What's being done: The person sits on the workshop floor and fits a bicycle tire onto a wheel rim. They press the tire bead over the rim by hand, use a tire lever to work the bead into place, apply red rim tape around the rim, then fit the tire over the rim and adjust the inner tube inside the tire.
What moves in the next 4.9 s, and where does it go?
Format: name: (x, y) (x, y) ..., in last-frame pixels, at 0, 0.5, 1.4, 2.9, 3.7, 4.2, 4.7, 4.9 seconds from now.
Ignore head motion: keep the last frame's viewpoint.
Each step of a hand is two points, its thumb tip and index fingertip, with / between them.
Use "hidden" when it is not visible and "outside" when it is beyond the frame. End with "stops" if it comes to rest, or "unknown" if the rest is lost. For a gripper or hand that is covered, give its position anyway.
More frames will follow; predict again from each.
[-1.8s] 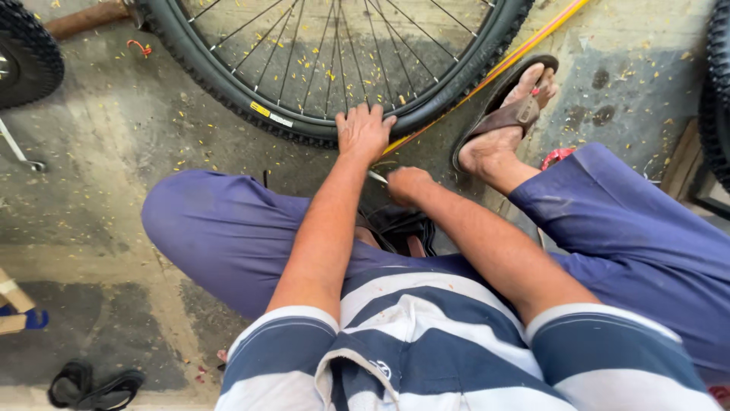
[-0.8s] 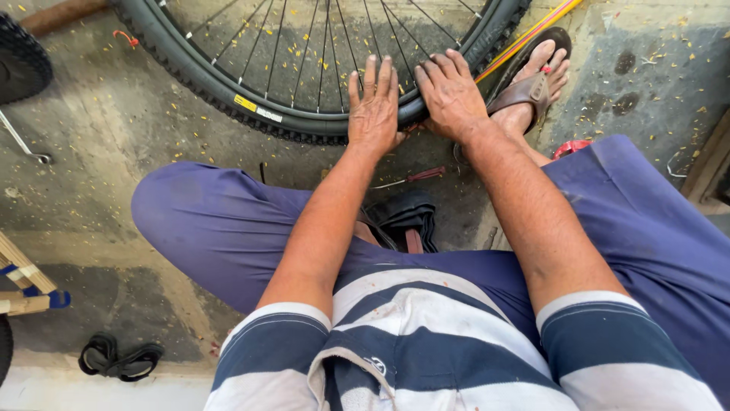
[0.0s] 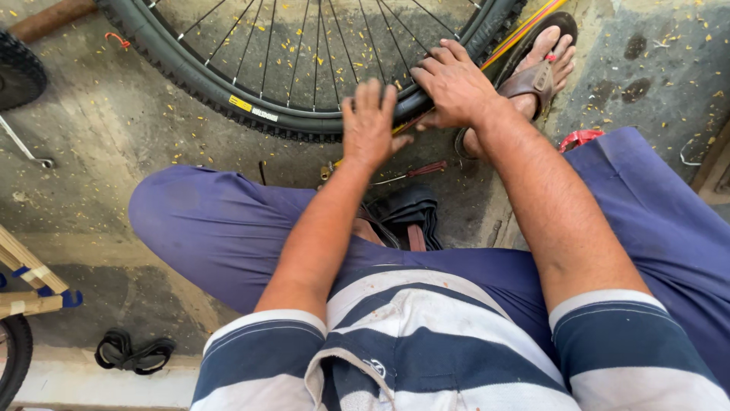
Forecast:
bicycle wheel with knobby tire: (317, 29) (321, 27) outside outside outside outside stops
left hand: (410, 136)/(390, 79) (398, 118)/(388, 87) (394, 115)/(358, 59) outside unknown
right hand: (425, 123)/(416, 70) (418, 117)/(416, 83) (409, 125)/(403, 89) (609, 298)/(671, 279) (653, 304)/(669, 309) (596, 234)/(623, 228) (549, 243)/(559, 243) (528, 229)/(533, 230)

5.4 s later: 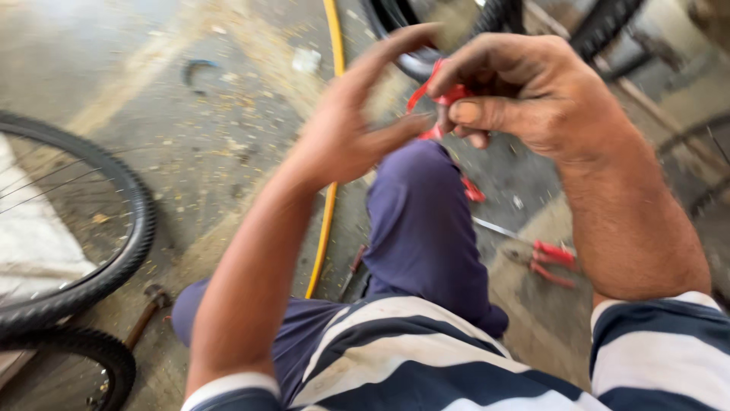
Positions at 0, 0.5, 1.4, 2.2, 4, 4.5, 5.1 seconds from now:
bare black spoked wheel rim: outside outside outside outside outside (520, 172) (224, 89)
red rim tape loop: (439, 94) (331, 67) (334, 127) (300, 90) (81, 209) (20, 208) outside
left hand: (405, 128)/(402, 54) (64, 107)/(38, 96) (90, 178)/(89, 164) (9, 124)/(9, 129) outside outside outside
right hand: (459, 114)/(445, 88) outside/(581, 12) (581, 32)/(578, 10) (541, 59)/(540, 57) unknown

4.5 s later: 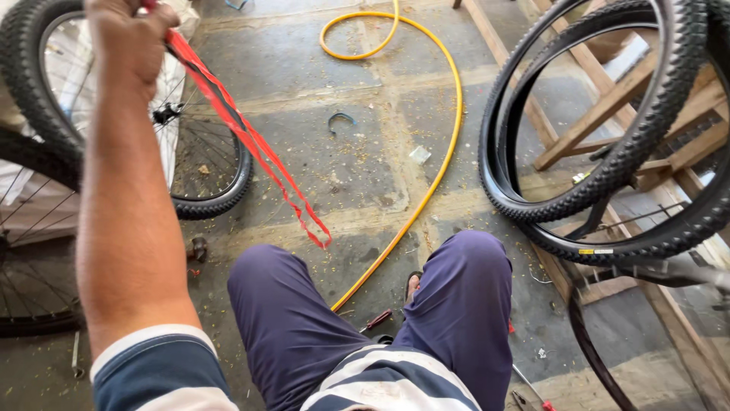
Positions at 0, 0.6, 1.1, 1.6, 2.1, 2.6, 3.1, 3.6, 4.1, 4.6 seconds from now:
bare black spoked wheel rim: (587, 304) (408, 137) (314, 204) (312, 236) (302, 251) (304, 249) (312, 248) (308, 237) stops
red rim tape loop: (245, 131) (158, 155) (207, 164) (233, 169) (232, 171) (251, 164) (257, 165) (292, 177) (262, 175) (327, 160)
left hand: (176, 14)/outside (129, 111)/(110, 84) (220, 126)/(204, 107) (242, 158)/(229, 138) (254, 163)/(239, 141) (273, 166)/(258, 142) (273, 164)/(264, 141) (286, 156)/(289, 133) (78, 138)/(69, 127) (319, 147)/(314, 158)

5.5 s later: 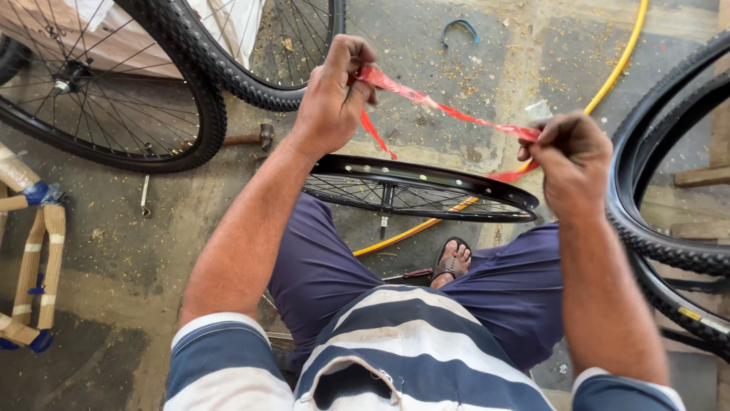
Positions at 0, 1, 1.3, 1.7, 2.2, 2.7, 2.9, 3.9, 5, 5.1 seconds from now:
red rim tape loop: (445, 112) (432, 132) (431, 150) (424, 170) (394, 190) (392, 190) (392, 190) (413, 199) (418, 194) (417, 192)
left hand: (369, 74)/(366, 60) (366, 120)/(366, 100) (336, 114)/(335, 125) (330, 143)/(318, 148) (303, 172)/(285, 179) (308, 172)/(288, 178) (309, 172)/(286, 177) (305, 191)/(322, 182) (360, 187)/(316, 178) (364, 179)/(319, 173)
right hand: (535, 146)/(542, 136) (539, 190)/(553, 177) (561, 186)/(568, 187) (570, 195)/(583, 194) (536, 203)/(558, 203) (519, 207)/(539, 206) (517, 207)/(538, 208) (514, 217)/(534, 212) (533, 220)/(532, 221) (530, 218)/(529, 219)

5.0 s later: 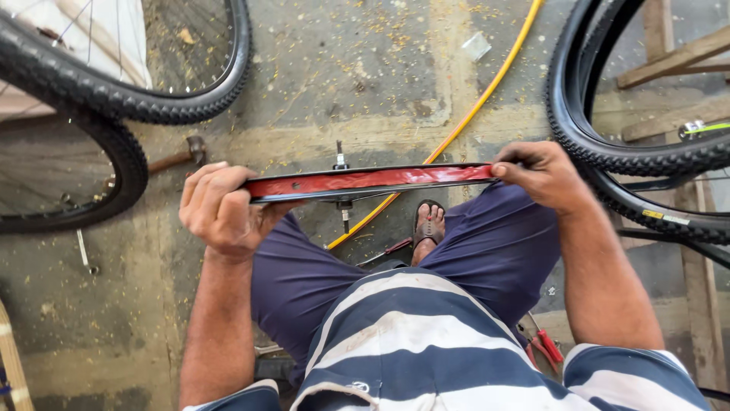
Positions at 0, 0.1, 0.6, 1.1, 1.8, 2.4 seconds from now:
bare black spoked wheel rim: (344, 186) (343, 185) (355, 145) (378, 94) (387, 42) (378, 33)
red rim tape loop: (371, 179) (370, 176) (361, 60) (431, 130) (492, 83) (461, 105)
left hand: (303, 197)/(249, 200) (305, 185)/(251, 194) (111, 120)/(80, 112) (36, 56)/(74, 83) (130, 61)/(174, 76) (195, 72)/(225, 73)
right hand: (496, 169)/(495, 169) (492, 167)/(492, 168) (588, 125)/(572, 125) outside outside outside

